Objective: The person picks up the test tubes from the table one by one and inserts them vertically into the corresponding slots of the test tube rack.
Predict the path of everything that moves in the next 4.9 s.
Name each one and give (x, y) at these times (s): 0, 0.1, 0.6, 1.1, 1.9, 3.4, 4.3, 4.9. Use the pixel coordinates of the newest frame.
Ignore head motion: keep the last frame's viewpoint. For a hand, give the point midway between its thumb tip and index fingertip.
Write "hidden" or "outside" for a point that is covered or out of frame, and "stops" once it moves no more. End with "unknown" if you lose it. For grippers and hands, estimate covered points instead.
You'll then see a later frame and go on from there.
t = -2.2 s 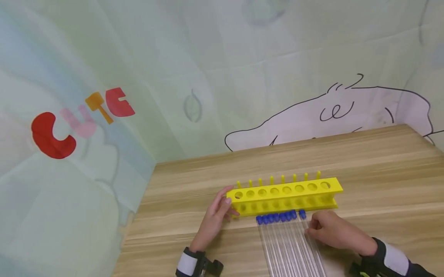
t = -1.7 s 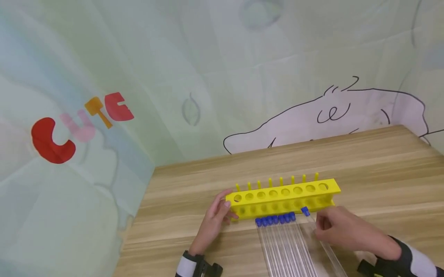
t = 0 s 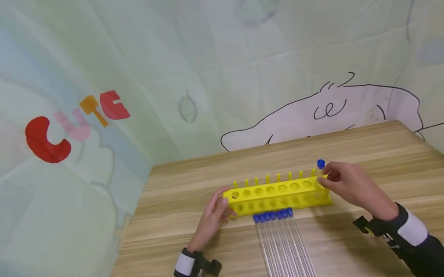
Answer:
blue-capped test tube: (302, 245) (302, 245) (302, 245) (310, 246) (314, 169) (307, 182) stops
blue-capped test tube: (296, 246) (296, 246) (296, 246) (296, 246) (296, 246) (299, 246) (304, 233) (304, 176)
right hand: (311, 178) (312, 178) (288, 218) (290, 227) (306, 163) (283, 225) (287, 217) (298, 172)

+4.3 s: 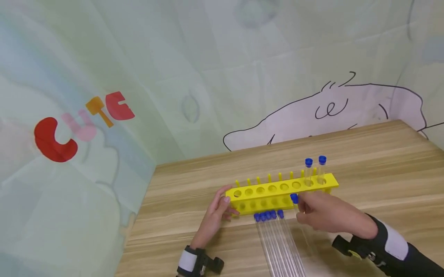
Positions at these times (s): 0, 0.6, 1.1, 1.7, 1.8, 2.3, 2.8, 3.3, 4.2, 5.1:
blue-capped test tube: (305, 230) (304, 173) (297, 179) (295, 185) stops
blue-capped test tube: (292, 246) (292, 246) (292, 246) (292, 246) (292, 246) (292, 246) (289, 250) (294, 246) (284, 173) (283, 189)
right hand: (288, 214) (299, 170) (289, 173) (287, 179) (287, 181) (273, 217) (271, 231) (270, 227) (275, 166) (272, 184)

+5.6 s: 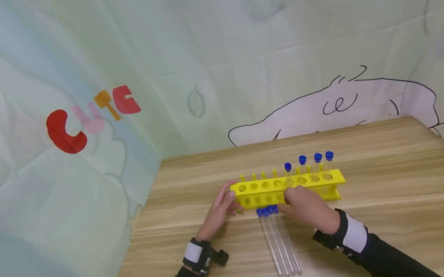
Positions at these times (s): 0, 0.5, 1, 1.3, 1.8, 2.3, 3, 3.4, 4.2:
blue-capped test tube: (287, 241) (288, 241) (287, 229) (279, 181) stops
blue-capped test tube: (281, 242) (281, 242) (281, 242) (281, 242) (281, 242) (281, 242) (281, 242) (283, 241) (273, 191)
right hand: (273, 206) (267, 221) (266, 207) (267, 171) (264, 172) (266, 177) (262, 213) (262, 220) (260, 181)

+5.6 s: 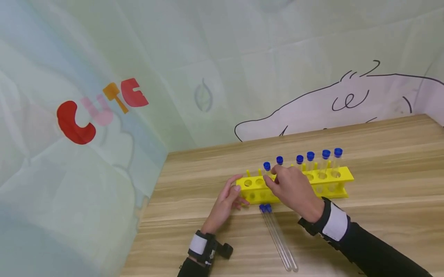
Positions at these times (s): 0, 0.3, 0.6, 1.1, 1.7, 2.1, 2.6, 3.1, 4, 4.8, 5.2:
blue-capped test tube: (282, 239) (282, 239) (282, 239) (281, 239) (273, 224) (253, 177) (256, 168) (259, 185) stops
blue-capped test tube: (275, 239) (275, 239) (275, 239) (275, 239) (275, 239) (275, 239) (275, 239) (275, 239) (276, 239) (264, 214) (246, 174)
right hand: (259, 176) (259, 188) (257, 207) (257, 216) (252, 200) (244, 167) (244, 158) (246, 176) (250, 206) (245, 194) (234, 162)

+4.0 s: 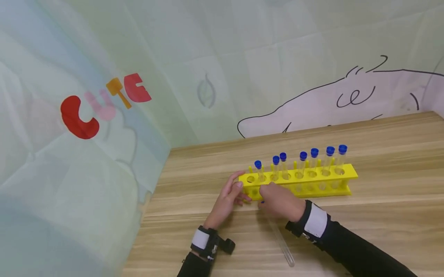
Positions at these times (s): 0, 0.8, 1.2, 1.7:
blue-capped test tube: (277, 235) (266, 211) (248, 170) (249, 180)
right hand: (252, 203) (247, 190) (236, 159) (237, 171)

